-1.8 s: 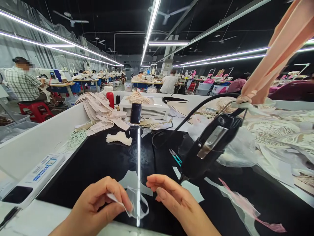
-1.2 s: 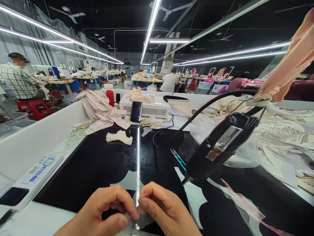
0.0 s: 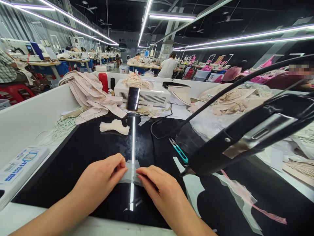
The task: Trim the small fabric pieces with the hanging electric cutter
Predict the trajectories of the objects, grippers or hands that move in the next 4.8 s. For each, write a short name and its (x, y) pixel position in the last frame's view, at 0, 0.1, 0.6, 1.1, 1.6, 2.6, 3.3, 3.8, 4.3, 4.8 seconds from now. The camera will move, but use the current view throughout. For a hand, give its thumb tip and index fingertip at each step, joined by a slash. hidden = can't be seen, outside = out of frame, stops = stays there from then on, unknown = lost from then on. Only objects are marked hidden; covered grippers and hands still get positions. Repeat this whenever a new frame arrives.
black electric cutter: (250, 136) (250, 136) (250, 136) (250, 136) (250, 136) (250, 136) (250, 136) (227, 135) (175, 132) (180, 133)
translucent grey curved fabric piece: (132, 172) (130, 173) (129, 173) (130, 172) (131, 171) (132, 172) (139, 188) (141, 189) stops
left hand: (123, 166)/(121, 171) (122, 167)/(121, 172) (121, 169)/(119, 175) (122, 175)/(126, 174) (129, 181)/(133, 175) (133, 182)/(133, 173) (140, 195)/(140, 183) (142, 195)/(140, 185) (140, 195)/(140, 186) (139, 196)/(140, 186)
right hand: (141, 175)/(133, 175) (140, 175)/(133, 176) (139, 174)/(135, 176) (139, 174)/(134, 177) (139, 174)/(135, 180) (139, 176)/(137, 184) unknown

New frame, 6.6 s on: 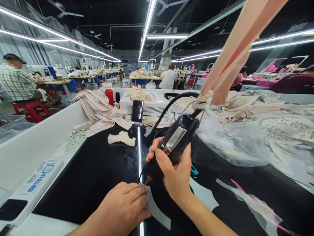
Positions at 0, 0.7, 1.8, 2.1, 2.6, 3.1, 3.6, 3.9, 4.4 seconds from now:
black electric cutter: (173, 144) (213, 182) (227, 173) (223, 169) (216, 169) (220, 173) (233, 165) (201, 159) (231, 168)
translucent grey curved fabric piece: (150, 203) (151, 205) (153, 199) (153, 198) (151, 197) (150, 196) (149, 201) (143, 198) (142, 198)
left hand: (153, 212)/(151, 198) (151, 210)/(149, 197) (163, 233)/(165, 219) (163, 233)/(166, 216) (162, 234)/(166, 217) (162, 235)/(165, 218) (119, 203)/(125, 189) (122, 205)/(125, 200) (120, 197)/(123, 194)
right hand: (154, 146)/(166, 140) (193, 183)/(200, 152) (195, 182)/(210, 171) (190, 178)/(207, 169) (186, 176)/(202, 169) (189, 181)/(205, 174) (199, 173)/(208, 155) (169, 170)/(180, 160) (192, 177)/(204, 151)

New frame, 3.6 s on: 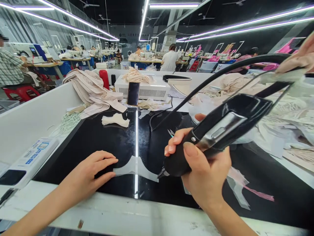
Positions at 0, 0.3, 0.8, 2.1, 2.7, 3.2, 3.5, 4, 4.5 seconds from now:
black electric cutter: (216, 132) (183, 127) (210, 134) (159, 119) (136, 117) (137, 118) (140, 119) (144, 118) (141, 125)
translucent grey curved fabric piece: (135, 167) (131, 165) (130, 165) (130, 168) (121, 163) (120, 163) (117, 167) (117, 167) (112, 171)
left hand: (112, 172)/(118, 162) (115, 174)/(118, 170) (113, 168)/(117, 166) (112, 164)/(114, 162) (114, 165)/(118, 161) (112, 163)/(115, 160) (107, 158)/(112, 159) (110, 164)/(114, 163) (113, 166)/(116, 164)
right hand: (182, 139)/(194, 125) (152, 137)/(166, 130) (174, 143)/(190, 120) (134, 126)/(149, 119) (112, 127)/(129, 116) (115, 127)/(130, 117) (115, 133)/(130, 121) (115, 133)/(131, 126) (111, 143)/(128, 131)

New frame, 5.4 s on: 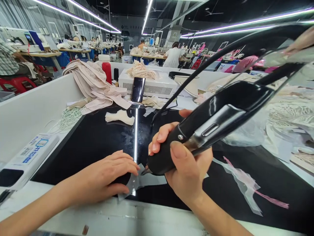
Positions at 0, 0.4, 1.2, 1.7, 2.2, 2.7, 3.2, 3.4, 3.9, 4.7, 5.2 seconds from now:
black electric cutter: (209, 126) (192, 122) (185, 126) (189, 131) (184, 131) (180, 140) (220, 124) (222, 124) (209, 128) (208, 133) (223, 145)
translucent grey curved fabric piece: (139, 180) (141, 175) (139, 175) (136, 178) (137, 179) (130, 188) (144, 166) (147, 169) (149, 172) (151, 176) (152, 178)
left hand: (128, 188)/(139, 177) (126, 196)/(139, 165) (130, 205)/(144, 161) (130, 204)/(143, 160) (131, 204)/(142, 162) (129, 200)/(141, 163) (120, 149)/(129, 153) (132, 157)/(137, 153) (142, 186)/(147, 163) (141, 188)/(149, 163) (140, 189)/(150, 161)
right hand: (170, 140)/(182, 131) (151, 133)/(170, 123) (148, 137)/(166, 125) (147, 143)/(166, 130) (147, 144)/(164, 129) (141, 154)/(159, 131) (178, 131)/(195, 125) (180, 133)/(201, 130) (172, 136)/(190, 130) (171, 143)/(189, 136) (179, 156)/(198, 146)

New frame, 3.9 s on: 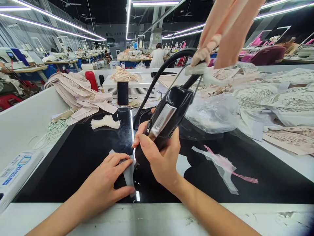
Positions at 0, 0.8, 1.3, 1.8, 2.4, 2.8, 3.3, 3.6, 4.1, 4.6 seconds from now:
black electric cutter: (164, 122) (163, 127) (171, 135) (172, 138) (188, 121) (173, 130) (173, 133) (173, 128) (166, 134) (164, 145)
translucent grey curved fabric piece: (128, 170) (128, 174) (128, 174) (130, 170) (135, 173) (132, 181) (132, 181) (133, 175) (130, 183) (127, 188)
left hand: (130, 187)/(134, 163) (129, 189)/(135, 162) (128, 189)/(136, 160) (128, 188)/(133, 161) (127, 184)/(136, 184) (130, 191)/(139, 178) (130, 192)/(140, 177) (124, 196)/(138, 180) (127, 199)/(138, 180) (126, 200)/(139, 178)
right hand: (137, 133)/(152, 126) (134, 140)/(151, 131) (139, 151)/(156, 139) (141, 153)/(159, 142) (159, 129)/(175, 128) (141, 147)/(160, 135) (143, 147)/(156, 134) (146, 141)/(162, 133) (139, 148)/(152, 137) (130, 163)/(148, 151)

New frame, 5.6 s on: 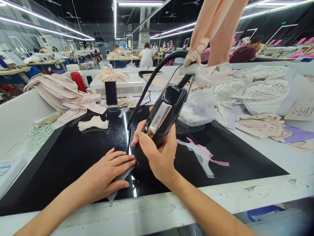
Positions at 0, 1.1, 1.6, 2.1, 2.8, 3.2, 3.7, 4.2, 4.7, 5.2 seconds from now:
black electric cutter: (162, 118) (172, 112) (175, 107) (175, 107) (175, 107) (175, 107) (148, 108) (120, 116) (122, 115) (128, 114)
translucent grey curved fabric piece: (124, 174) (124, 170) (123, 168) (107, 159) (102, 158) (106, 156) (107, 157) (103, 163) stops
left hand: (128, 184)/(137, 163) (124, 173)/(132, 157) (117, 161)/(117, 165) (104, 149)/(102, 154) (96, 155)/(100, 154) (103, 167)/(111, 160) stops
right hand: (137, 130)/(149, 123) (150, 120)/(162, 113) (170, 124)/(209, 98) (113, 148)/(113, 151) (116, 151)/(108, 150) (163, 120)/(216, 81) (124, 118)/(135, 110) (96, 128)/(110, 116) (100, 127)/(110, 118) (106, 125)/(117, 116)

